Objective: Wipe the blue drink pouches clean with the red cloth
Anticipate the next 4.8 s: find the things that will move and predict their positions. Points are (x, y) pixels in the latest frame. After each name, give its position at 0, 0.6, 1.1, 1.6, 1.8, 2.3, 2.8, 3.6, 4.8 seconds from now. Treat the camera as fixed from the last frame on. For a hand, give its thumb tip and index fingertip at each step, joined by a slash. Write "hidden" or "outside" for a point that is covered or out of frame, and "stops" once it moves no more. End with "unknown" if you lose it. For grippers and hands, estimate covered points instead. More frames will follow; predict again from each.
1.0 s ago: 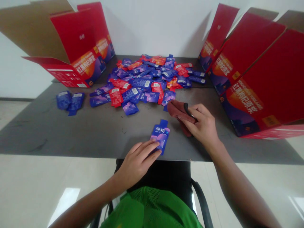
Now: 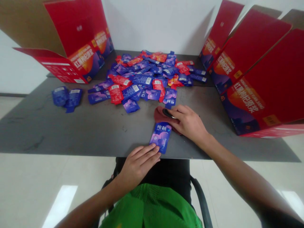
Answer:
red cloth with black trim: (165, 117) (154, 131) (150, 137) (150, 140) (163, 115) (162, 116) (163, 115) (155, 131) (153, 143)
blue drink pouch: (161, 137) (160, 144) (163, 123) (162, 127) (160, 136) (160, 136) (160, 136) (159, 142) (161, 129)
right hand: (169, 122)/(165, 114) (161, 136)/(157, 126) (158, 139)/(152, 130) (157, 141)/(151, 133) (165, 120)/(163, 113) (164, 120)/(162, 112) (165, 120)/(163, 112) (157, 133)/(153, 125) (157, 148)/(153, 138)

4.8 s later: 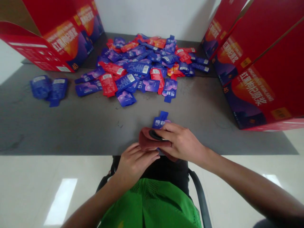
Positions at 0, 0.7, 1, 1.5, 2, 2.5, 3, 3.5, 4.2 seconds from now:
red cloth with black trim: (152, 139) (159, 118) (188, 101) (190, 100) (192, 99) (192, 100) (163, 114) (163, 108) (148, 139)
blue drink pouch: (160, 124) (158, 136) (161, 130) (161, 135) (176, 116) (160, 131) (159, 132) (159, 130) (160, 122)
left hand: (157, 157)/(159, 154) (158, 157)/(160, 154) (163, 139)/(163, 136) (169, 121)/(163, 112) (182, 125)/(188, 123) (161, 160)/(165, 150) (154, 160)/(162, 154) stops
right hand: (157, 145)/(151, 134) (162, 122)/(159, 114) (188, 103)/(189, 103) (190, 101)/(190, 102) (192, 101)/(191, 101) (192, 102)/(191, 101) (167, 118)/(164, 109) (165, 113)/(163, 104) (156, 140)/(150, 128)

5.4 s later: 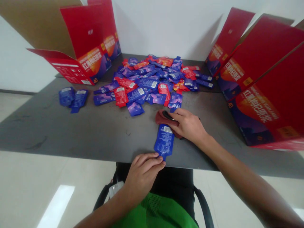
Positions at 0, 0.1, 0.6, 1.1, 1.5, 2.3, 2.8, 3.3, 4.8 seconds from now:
red cloth with black trim: (166, 119) (163, 123) (167, 118) (169, 115) (163, 128) (168, 117) (170, 116) (191, 110) (188, 113)
blue drink pouch: (164, 141) (164, 144) (164, 141) (164, 140) (164, 145) (165, 140) (164, 139) (165, 136) (78, 97)
left hand: (162, 167)/(167, 164) (162, 168)/(168, 164) (162, 167)/(167, 164) (162, 167)/(167, 164) (162, 168)/(167, 164) (161, 168)/(167, 163) (163, 169)/(167, 164) (179, 162)/(171, 138) (82, 104)/(83, 103)
right hand: (168, 124)/(167, 117) (168, 128)/(165, 119) (171, 123)/(169, 115) (171, 120)/(170, 112) (165, 131)/(162, 124) (170, 122)/(168, 114) (172, 121)/(170, 114) (188, 112)/(193, 114) (186, 116)/(189, 115)

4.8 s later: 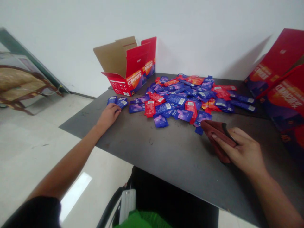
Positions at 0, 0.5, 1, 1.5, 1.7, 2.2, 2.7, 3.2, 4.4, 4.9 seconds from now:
red cloth with black trim: (218, 136) (213, 139) (213, 141) (221, 136) (222, 135) (177, 157) (181, 151) (189, 141) (174, 159) (179, 149)
blue drink pouch: (161, 121) (161, 121) (161, 126) (181, 158) (181, 158) (181, 168) (178, 165) (180, 159) (181, 150) (178, 164)
left hand: (121, 110)/(122, 110) (156, 125)/(151, 124) (166, 134)/(164, 126) (178, 176)/(182, 168) (178, 187)/(181, 175) (174, 188)/(181, 184) (175, 188)/(181, 183) stops
right hand: (215, 138)/(218, 138) (211, 140)/(213, 141) (212, 141)/(214, 142) (219, 137)/(221, 140) (220, 135)/(224, 140) (182, 162)/(177, 151) (184, 156)/(182, 146) (188, 147)/(188, 139) (178, 162)/(175, 152) (181, 155)/(180, 145)

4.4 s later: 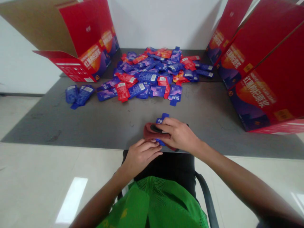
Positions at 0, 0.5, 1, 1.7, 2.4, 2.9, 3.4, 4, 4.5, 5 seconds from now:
red cloth with black trim: (154, 132) (158, 123) (163, 113) (154, 134) (164, 110) (162, 111) (162, 112) (158, 117) (159, 114) (165, 108)
blue drink pouch: (160, 124) (159, 135) (161, 131) (161, 122) (160, 130) (160, 130) (160, 131) (160, 133) (160, 132) (161, 130)
right hand: (158, 133)/(155, 126) (160, 127)/(158, 119) (163, 118)/(162, 111) (158, 136)/(154, 128) (164, 116)/(162, 108) (163, 116)/(162, 108) (164, 117)/(161, 108) (162, 121)/(158, 112) (163, 116)/(160, 109) (166, 112)/(164, 105)

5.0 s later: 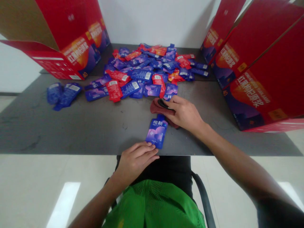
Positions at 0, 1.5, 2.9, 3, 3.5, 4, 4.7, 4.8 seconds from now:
red cloth with black trim: (161, 108) (189, 117) (192, 117) (192, 117) (154, 128) (158, 119) (155, 124) (151, 138)
blue drink pouch: (157, 132) (159, 134) (160, 130) (160, 131) (159, 137) (159, 134) (159, 139) (159, 124)
left hand: (157, 158)/(159, 151) (166, 123)/(161, 114) (165, 162)/(167, 147) (164, 163)/(166, 148) (160, 157)/(165, 152) stops
right hand: (162, 113)/(160, 105) (190, 119)/(191, 117) (192, 118)/(192, 116) (192, 117)/(192, 116) (159, 129)/(154, 122) (162, 123)/(157, 115) (161, 128)/(157, 118) (158, 140)/(151, 132)

